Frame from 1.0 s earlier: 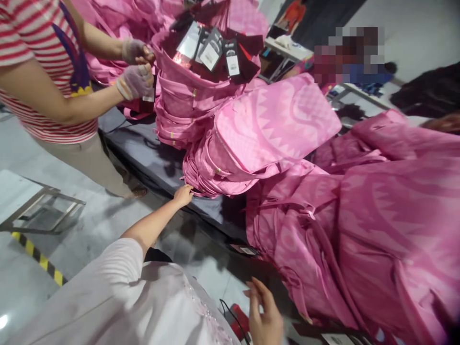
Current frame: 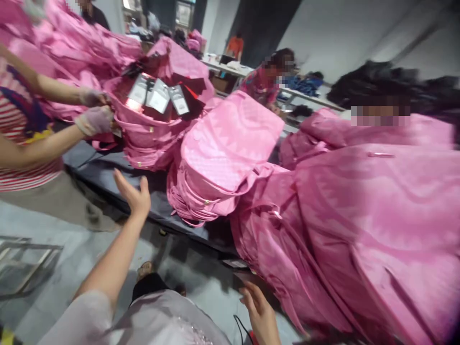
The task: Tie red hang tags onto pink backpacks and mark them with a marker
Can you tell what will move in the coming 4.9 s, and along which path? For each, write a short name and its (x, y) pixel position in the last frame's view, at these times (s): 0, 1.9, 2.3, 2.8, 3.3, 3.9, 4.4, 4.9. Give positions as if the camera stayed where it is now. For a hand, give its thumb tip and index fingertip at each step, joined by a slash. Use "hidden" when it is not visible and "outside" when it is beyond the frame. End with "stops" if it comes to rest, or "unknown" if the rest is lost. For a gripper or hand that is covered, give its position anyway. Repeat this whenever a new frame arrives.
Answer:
red and black hang tag with barcode: hidden (169, 215) (146, 242) hidden hidden (130, 237) (134, 230) (138, 219)
left hand: (142, 174)/(117, 165) (168, 174)/(168, 175) (150, 216)/(153, 219) (152, 215)/(157, 214) (147, 220)/(151, 219) (153, 212)/(158, 212) (156, 205)/(162, 205) (159, 199)/(164, 198)
right hand: (240, 283)/(238, 279) (169, 187)/(170, 188) (168, 224)/(172, 222) (178, 222)/(183, 221) (171, 199)/(173, 198) (175, 196)/(176, 193) (173, 199)/(174, 196) (184, 203)/(186, 202)

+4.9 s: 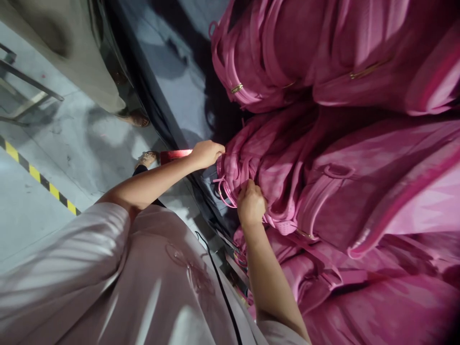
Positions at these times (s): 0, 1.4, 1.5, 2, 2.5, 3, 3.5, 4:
red and black hang tag with barcode: (176, 156) (149, 177) (146, 179) (158, 189) (170, 199) (199, 218) (219, 237) (229, 217)
left hand: (219, 153)/(222, 155) (191, 173)/(195, 175) (191, 173)/(196, 175) (195, 179)/(200, 179) (198, 181)/(202, 181) (215, 205)/(215, 206) (234, 220)/(241, 212) (233, 198)/(236, 192)
right hand: (246, 187)/(247, 183) (225, 203)/(227, 197) (220, 206)/(223, 198) (217, 204)/(222, 195) (218, 200)/(220, 196) (219, 211)/(214, 204) (236, 239)/(235, 230) (257, 204)/(255, 200)

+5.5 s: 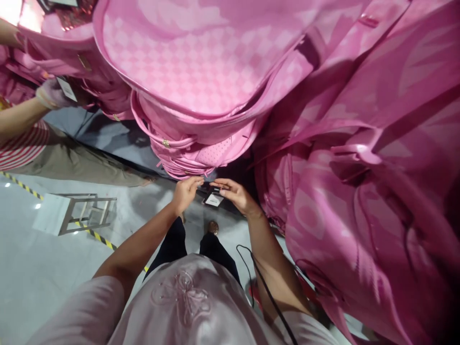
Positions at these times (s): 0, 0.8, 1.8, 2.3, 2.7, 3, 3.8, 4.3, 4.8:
red and black hang tag with barcode: (212, 197) (209, 191) (210, 194) (208, 196) (203, 193) stops
right hand: (218, 192)/(214, 184) (213, 175)/(214, 176) (208, 182)/(207, 186) (207, 184)/(206, 188) (205, 184)/(206, 187) (207, 183)/(207, 185) (205, 184)/(205, 187) stops

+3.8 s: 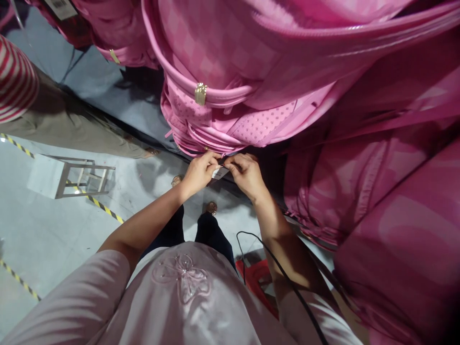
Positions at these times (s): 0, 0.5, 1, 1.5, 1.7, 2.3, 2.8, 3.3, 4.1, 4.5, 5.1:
red and black hang tag with barcode: (219, 172) (221, 170) (219, 174) (218, 175) (220, 174) (212, 179) (216, 175) (216, 170) (219, 170) (214, 168) (218, 167)
left hand: (217, 165)/(221, 159) (216, 167)/(221, 158) (217, 167)/(220, 161) (217, 167)/(216, 165) (218, 166)/(215, 165) (224, 165)/(215, 165) (231, 164)/(217, 158) (220, 162)/(212, 160) (224, 163)/(213, 161) (224, 164)/(213, 162) (227, 161)/(215, 156)
right hand: (225, 164)/(224, 168) (224, 165)/(223, 167) (225, 164)/(223, 165) (223, 164)/(222, 164) (225, 165)/(223, 169) (226, 166)/(223, 163) (227, 163)/(225, 159) (223, 166)/(221, 160) (222, 162)/(222, 155) unknown

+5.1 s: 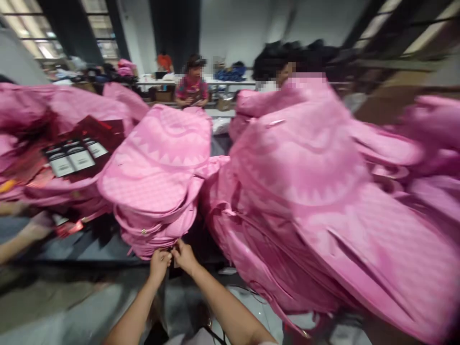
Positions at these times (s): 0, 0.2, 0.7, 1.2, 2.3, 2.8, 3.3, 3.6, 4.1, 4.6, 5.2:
red and black hang tag with barcode: hidden hidden hidden hidden hidden (80, 140) (112, 150) (122, 83) (193, 190) hidden hidden
left hand: (173, 254)/(167, 254) (169, 253)/(163, 256) (155, 239)/(156, 238) (169, 255)/(166, 256) (127, 249)/(126, 248) (48, 129)/(44, 123) (76, 123)/(66, 112) (68, 121)/(63, 117) (78, 182)/(69, 167) (173, 257)/(171, 250) (185, 243)/(181, 235)
right hand: (171, 253)/(171, 248) (171, 252)/(170, 249) (169, 253)/(173, 250) (170, 252)/(172, 248) (190, 248)/(189, 241) (93, 147)/(93, 146) (83, 123)/(82, 126) (119, 97)/(121, 102) (207, 189)/(199, 181) (203, 267)/(195, 264) (203, 246)/(194, 239)

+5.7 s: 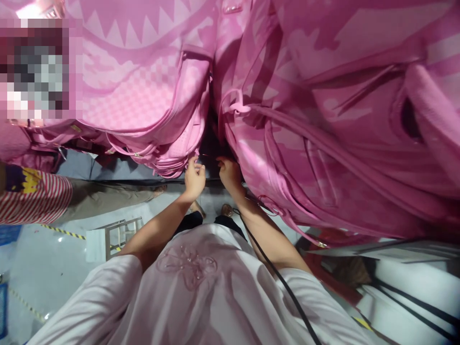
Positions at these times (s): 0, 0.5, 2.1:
left hand: (200, 168)/(196, 157) (196, 162)/(198, 159) (196, 168)/(200, 166)
right hand: (223, 166)/(215, 160) (214, 157)/(203, 154) (211, 160)/(213, 160)

